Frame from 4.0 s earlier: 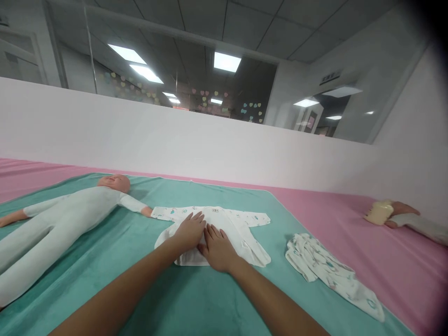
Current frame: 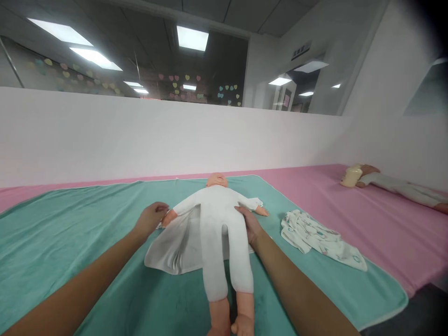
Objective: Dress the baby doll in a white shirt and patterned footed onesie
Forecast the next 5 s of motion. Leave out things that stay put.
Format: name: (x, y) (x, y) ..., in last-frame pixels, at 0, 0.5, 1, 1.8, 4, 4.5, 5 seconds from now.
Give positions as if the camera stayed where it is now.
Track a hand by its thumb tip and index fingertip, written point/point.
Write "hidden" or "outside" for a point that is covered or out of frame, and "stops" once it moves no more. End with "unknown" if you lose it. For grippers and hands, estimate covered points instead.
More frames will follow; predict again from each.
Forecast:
baby doll with white cloth body: (220, 211) (231, 212) (231, 212) (230, 212) (212, 224) (216, 222) (207, 221)
white printed baby shirt: (188, 243) (187, 240) (179, 243) (163, 249) (151, 233) (151, 235) (157, 234)
left hand: (169, 211)/(169, 210) (178, 215)/(184, 213) (186, 223)/(184, 220) (175, 207)/(175, 213) (177, 199)/(179, 204) (178, 200)/(180, 205) (182, 202)/(183, 207)
right hand: (236, 208)/(230, 206) (246, 208)/(241, 206) unknown

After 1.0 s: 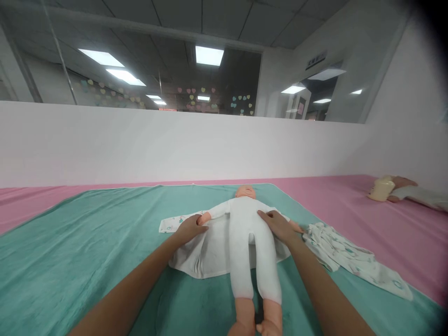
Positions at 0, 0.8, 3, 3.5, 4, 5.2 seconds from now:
baby doll with white cloth body: (250, 220) (250, 220) (232, 231) (235, 229) (228, 227) (227, 229)
white printed baby shirt: (214, 245) (200, 249) (190, 233) (202, 233) (209, 232) (230, 242)
left hand: (205, 228)/(203, 224) (196, 211)/(195, 218) (200, 203)/(201, 209) (200, 205)/(202, 209) (204, 206)/(205, 212) (235, 229)/(240, 222)

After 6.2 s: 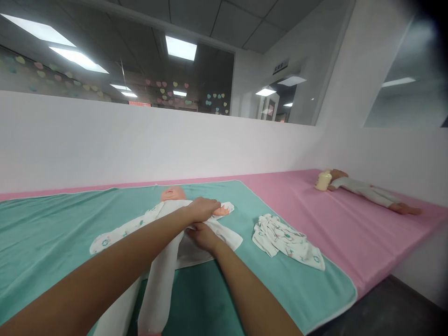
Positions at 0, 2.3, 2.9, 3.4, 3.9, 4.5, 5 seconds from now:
baby doll with white cloth body: (167, 233) (161, 235) (157, 240) (165, 248) (173, 239) (182, 229) (178, 233)
white printed baby shirt: (193, 245) (186, 223) (172, 222) (170, 233) (177, 223) (183, 215) (181, 218)
left hand: (212, 211)/(216, 211) (195, 210)/(194, 196) (169, 197)/(173, 194) (150, 224)/(153, 223) (162, 230)/(156, 219) (163, 241)/(165, 226) (157, 239)/(157, 248)
right hand: (190, 231)/(186, 218) (181, 243)/(168, 230) (164, 256)/(146, 250) (194, 220)/(187, 219) (197, 216)/(195, 223) (201, 214)/(200, 206) (192, 233)/(197, 211)

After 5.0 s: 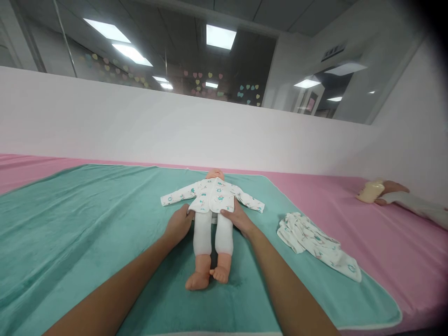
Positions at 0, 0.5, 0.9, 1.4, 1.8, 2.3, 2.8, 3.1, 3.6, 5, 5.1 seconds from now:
left hand: (193, 210)/(192, 217) (199, 215)/(197, 214) (191, 211)/(194, 207) (191, 207)/(195, 205) (202, 215)/(205, 208) (205, 211)/(206, 213) (210, 218)/(213, 219) (201, 210)/(203, 211) (197, 206)/(194, 203) (167, 200)/(164, 197) (162, 200)/(155, 197)
right hand: (224, 210)/(228, 193) (220, 216)/(230, 198) (225, 211)/(235, 197) (226, 210)/(222, 199) (229, 209)/(221, 205) (221, 215)/(213, 209) (225, 213)/(217, 213) (224, 209)/(219, 208) (234, 204)/(233, 207) (259, 200)/(257, 201) (261, 199)/(262, 200)

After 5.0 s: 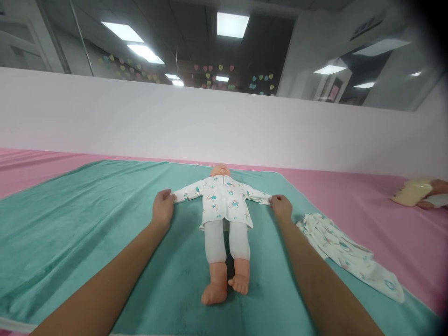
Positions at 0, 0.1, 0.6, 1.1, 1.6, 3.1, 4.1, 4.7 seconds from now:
patterned footed onesie: (344, 250) (344, 250) (344, 250) (344, 250) (344, 250) (365, 263) hidden hidden
left hand: (175, 195)/(172, 192) (170, 195)/(164, 192) (172, 196)/(167, 193) (175, 196)/(173, 187) (163, 187)/(164, 185) unknown
right hand: (272, 198)/(270, 199) (274, 197)/(275, 198) (268, 198)/(274, 200) (269, 198)/(268, 192) (277, 196)/(279, 185) (307, 247)/(306, 230) (417, 268)/(391, 251) unknown

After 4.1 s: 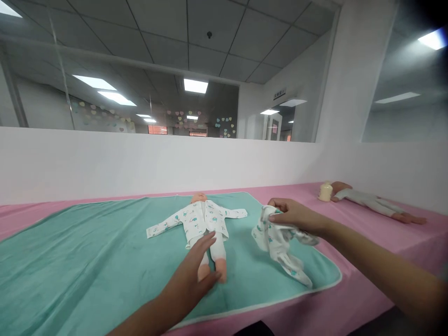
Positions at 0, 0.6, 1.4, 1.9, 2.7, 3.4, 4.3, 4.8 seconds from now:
patterned footed onesie: (280, 240) outside outside outside outside outside outside outside
left hand: (216, 272)/(218, 239) outside (217, 311)/(229, 272) outside outside (231, 322)/(231, 311) (236, 335)/(237, 332) outside
right hand: (272, 219)/(272, 218) outside/(267, 326) (217, 283)/(241, 292) outside (254, 297)/(227, 290) outside unknown

